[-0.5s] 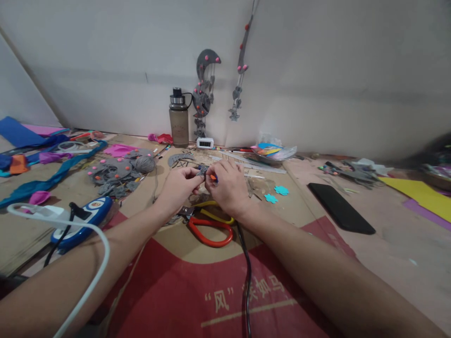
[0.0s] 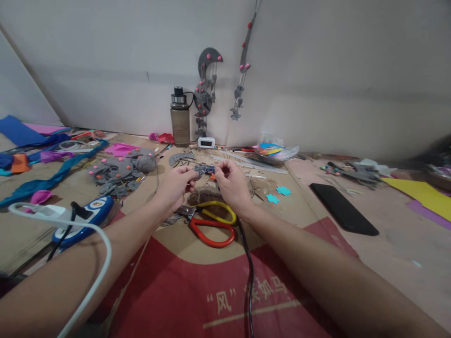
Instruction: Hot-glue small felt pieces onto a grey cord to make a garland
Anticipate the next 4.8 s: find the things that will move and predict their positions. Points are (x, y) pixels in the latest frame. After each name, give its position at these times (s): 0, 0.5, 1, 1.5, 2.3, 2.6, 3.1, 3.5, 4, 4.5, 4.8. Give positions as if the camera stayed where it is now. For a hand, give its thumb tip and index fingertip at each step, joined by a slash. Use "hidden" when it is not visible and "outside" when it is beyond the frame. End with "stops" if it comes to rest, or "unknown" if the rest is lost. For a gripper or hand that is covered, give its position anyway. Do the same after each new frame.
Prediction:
small grey felt piece on cord: (199, 172) (203, 171) (205, 171) (195, 173) (194, 168) (203, 169) (187, 181) (186, 184) hidden hidden hidden
left hand: (202, 175)/(195, 176) (206, 178)/(201, 184) (207, 176)/(201, 181) (199, 170)/(194, 172) (199, 169)/(192, 172) (203, 172)/(198, 172) (187, 182)/(188, 181) (194, 170)/(192, 173) (210, 177)/(203, 178) (209, 172)/(202, 179) (205, 164)/(203, 172)
right hand: (216, 169)/(214, 170) (209, 176)/(209, 177) (211, 176)/(211, 177) (220, 170)/(217, 169) (212, 169)/(211, 172) (209, 168)/(211, 171) (208, 172)/(210, 176) (208, 173)/(210, 176) (204, 174)/(209, 176) (205, 170)/(209, 174) (210, 166)/(209, 174)

